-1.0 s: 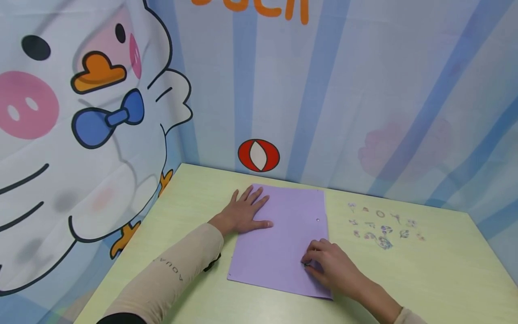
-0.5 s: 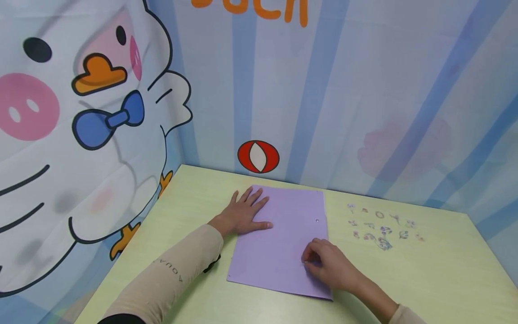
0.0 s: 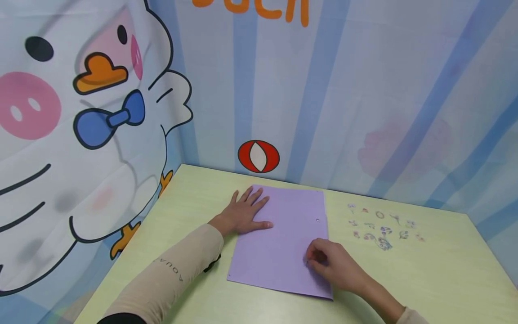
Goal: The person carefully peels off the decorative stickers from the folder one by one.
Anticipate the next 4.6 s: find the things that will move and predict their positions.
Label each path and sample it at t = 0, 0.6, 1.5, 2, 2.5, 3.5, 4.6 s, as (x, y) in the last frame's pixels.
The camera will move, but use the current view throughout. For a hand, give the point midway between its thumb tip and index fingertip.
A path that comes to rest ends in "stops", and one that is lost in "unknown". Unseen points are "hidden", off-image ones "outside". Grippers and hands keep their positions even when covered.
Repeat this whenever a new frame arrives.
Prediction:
small purple decorative sticker: (307, 260) (312, 255) (336, 243) (368, 230) (390, 228) (404, 247) hidden
right hand: (304, 255) (312, 248) (333, 237) (361, 224) (382, 224) (396, 240) unknown

